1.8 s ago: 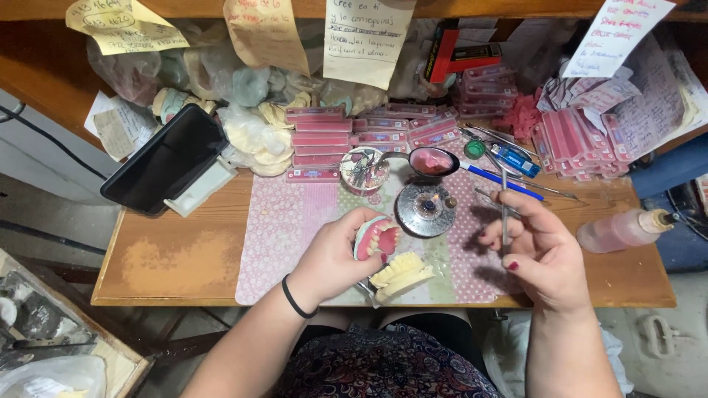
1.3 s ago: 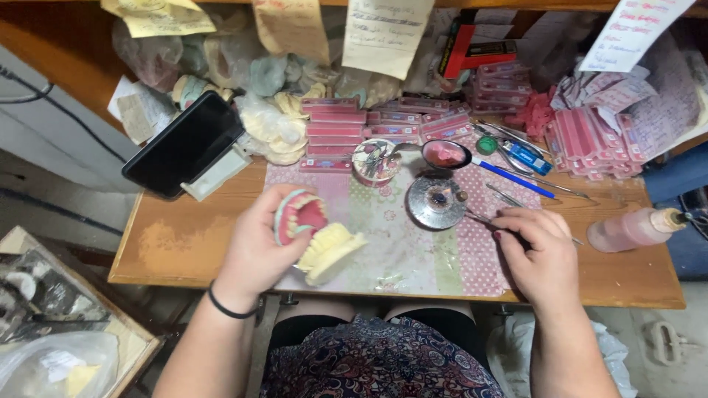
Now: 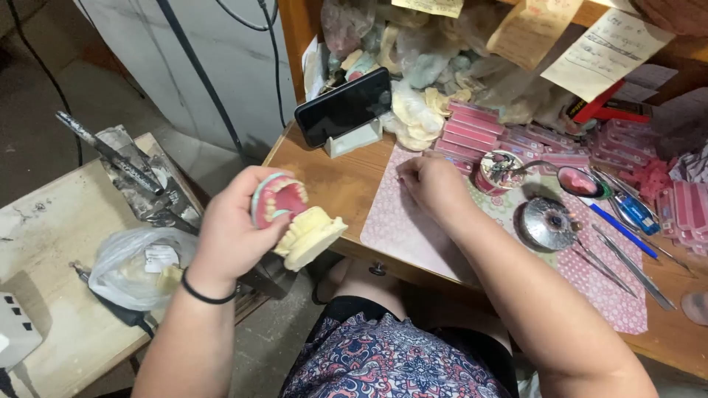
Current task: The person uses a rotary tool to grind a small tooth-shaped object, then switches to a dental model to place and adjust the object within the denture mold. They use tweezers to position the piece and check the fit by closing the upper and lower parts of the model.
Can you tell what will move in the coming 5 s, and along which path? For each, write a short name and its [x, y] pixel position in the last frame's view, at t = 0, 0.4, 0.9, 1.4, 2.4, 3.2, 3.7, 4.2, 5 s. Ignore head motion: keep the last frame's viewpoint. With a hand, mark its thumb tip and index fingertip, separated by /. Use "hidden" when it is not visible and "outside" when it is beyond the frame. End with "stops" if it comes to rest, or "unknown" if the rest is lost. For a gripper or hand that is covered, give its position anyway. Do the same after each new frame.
hinged dental model with pink wax denture and yellow lower cast: [295, 220] [334, 208] [427, 211] [506, 241] [494, 247] [494, 248] [493, 247] [493, 248] [474, 248]
small artificial tooth: hidden hidden [481, 220] [556, 260] [515, 237] [513, 240] [511, 237] [511, 234] hidden
left hand: [292, 214]/[288, 175] [331, 207]/[331, 171] [420, 210]/[430, 180] [497, 234]/[525, 217] [494, 243]/[519, 221] [490, 239]/[519, 223] [495, 237]/[517, 223] [494, 236]/[518, 222] [466, 231]/[501, 212]
right hand: [401, 180]/[398, 174] [397, 186]/[396, 179] [490, 228]/[490, 217] [563, 267]/[571, 263] [519, 251]/[519, 244] [520, 249]/[523, 244] [517, 243]/[523, 235] [519, 240]/[519, 230] [507, 251]/[520, 209]

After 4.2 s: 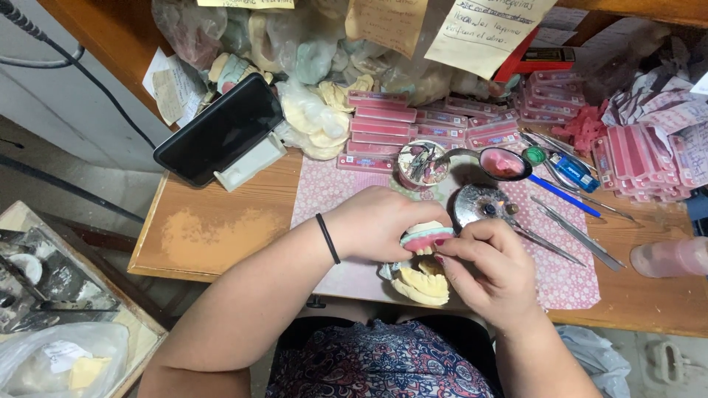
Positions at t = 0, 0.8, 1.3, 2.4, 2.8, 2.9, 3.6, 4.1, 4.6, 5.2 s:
hinged dental model with pink wax denture and yellow lower cast: [423, 263] [403, 268] [395, 275] stops
left hand: [421, 249]/[443, 227] [391, 249]/[423, 220] [399, 251]/[405, 226] [382, 277]/[381, 278] [379, 278]/[381, 283] [379, 278]/[381, 283] [378, 280]/[379, 282] [392, 344]/[383, 235] [398, 310]/[382, 233] [391, 296]/[385, 247]
right hand: [443, 255]/[442, 244] [434, 270]/[438, 219] [414, 264]/[401, 236] [404, 265]/[402, 241] [405, 267]/[403, 244] [406, 268]/[403, 244] [407, 269]/[403, 244] [414, 271]/[405, 235] [403, 308]/[406, 235] [399, 308]/[403, 248]

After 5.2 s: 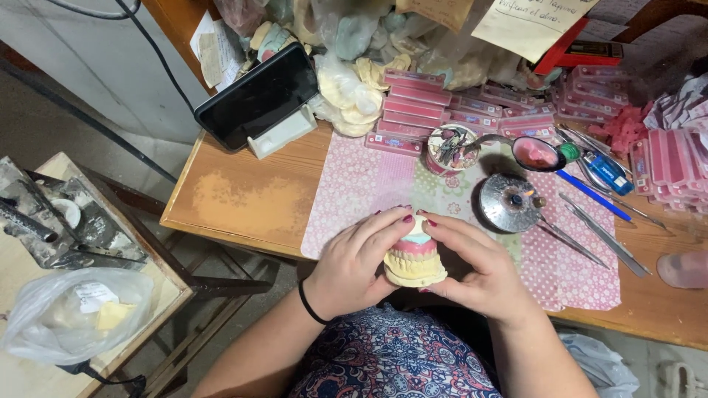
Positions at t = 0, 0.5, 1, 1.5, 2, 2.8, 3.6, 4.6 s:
hinged dental model with pink wax denture and yellow lower cast: [415, 251] [418, 245] [423, 244] [425, 243] [425, 244] [422, 242] [439, 235] [446, 239]
left hand: [413, 272]/[412, 222] [417, 266]/[419, 213] [422, 283]/[424, 205] [408, 238]/[423, 207] [409, 238]/[422, 209] [399, 227]/[421, 206] [420, 261]/[437, 199] [438, 274]/[448, 201]
right hand: [419, 285]/[430, 226] [423, 277]/[439, 221] [423, 275]/[441, 224] [427, 275]/[445, 224] [427, 275]/[446, 224] [429, 275]/[446, 224] [455, 267]/[457, 206] [460, 277]/[457, 203]

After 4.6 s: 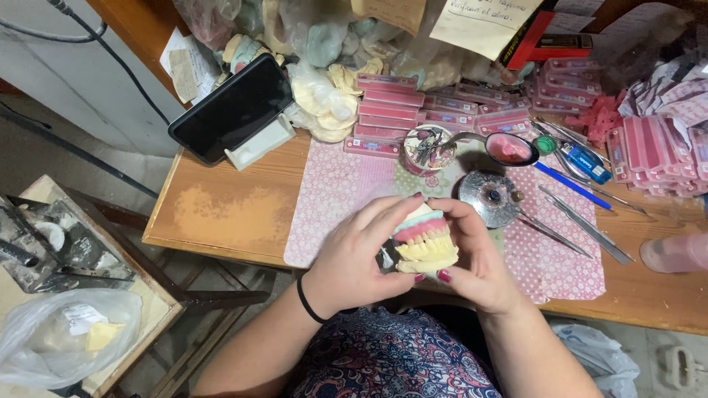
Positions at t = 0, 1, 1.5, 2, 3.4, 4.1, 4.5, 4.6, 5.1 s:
hinged dental model with pink wax denture and yellow lower cast: [423, 238] [416, 239] [419, 240] [412, 239] [414, 237] [408, 225] [397, 224] stops
left hand: [416, 274]/[420, 200] [389, 220]/[416, 194] [388, 221]/[417, 197] [391, 217]/[420, 198] [394, 216]/[420, 194] [383, 191]/[405, 173] [371, 182]/[395, 168] [368, 175]/[391, 160] [368, 196]/[376, 187]
right hand: [438, 275]/[433, 201] [404, 281]/[452, 203] [406, 281]/[455, 206] [406, 278]/[443, 208] [411, 277]/[427, 211] [407, 268]/[443, 177] [387, 275]/[431, 174] [386, 275]/[428, 171] [392, 277]/[425, 178]

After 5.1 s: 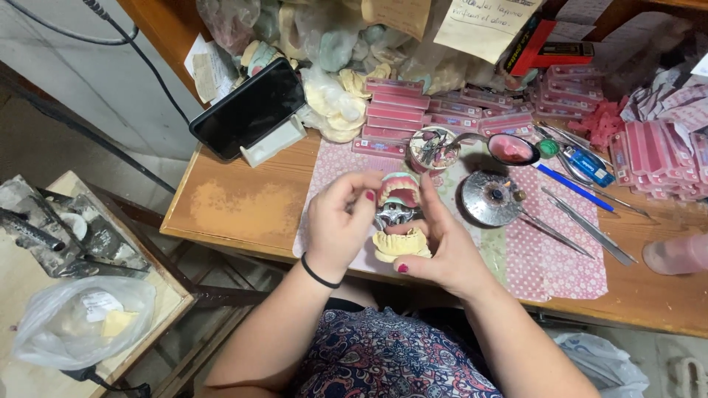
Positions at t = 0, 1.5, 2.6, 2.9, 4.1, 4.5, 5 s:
left hand: [372, 192]/[379, 183] [372, 196]/[375, 195] [368, 194]/[373, 196] [368, 194]/[372, 194] [386, 204]/[380, 165] [391, 203]/[388, 161] [389, 204]/[390, 163]
right hand: [393, 270]/[427, 177] [385, 270]/[414, 169] [383, 271]/[413, 170] [383, 273]/[413, 171] [464, 247]/[478, 208] [594, 242]/[606, 225] [606, 248]/[606, 232]

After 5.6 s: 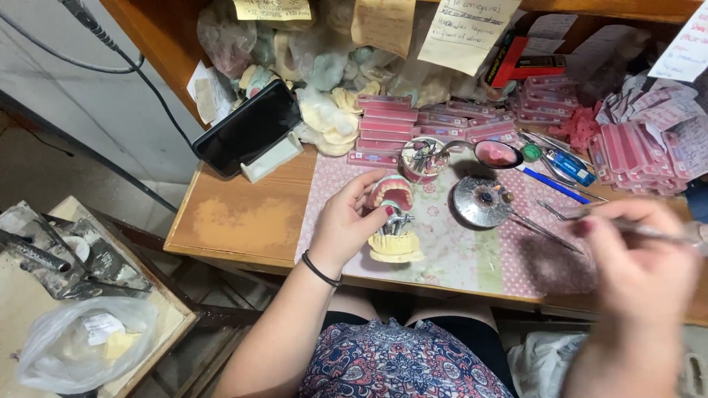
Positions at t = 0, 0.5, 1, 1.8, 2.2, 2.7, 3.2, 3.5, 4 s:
metal wax carving tool: [636, 228] [457, 223] [454, 220] [449, 229] [451, 219] [451, 230] [419, 251] [410, 257] hidden
left hand: [387, 212]/[386, 174] [387, 207]/[375, 183] [386, 205]/[380, 191] [386, 203]/[380, 193] [386, 203]/[381, 193] [387, 203]/[382, 195] stops
right hand: [583, 219]/[591, 217] [423, 217]/[439, 219] [422, 213]/[437, 216] [414, 214]/[424, 218] [420, 210]/[431, 214] [415, 219]/[428, 223] [394, 219]/[400, 231] [395, 228]/[395, 236] [571, 210]/[579, 215]

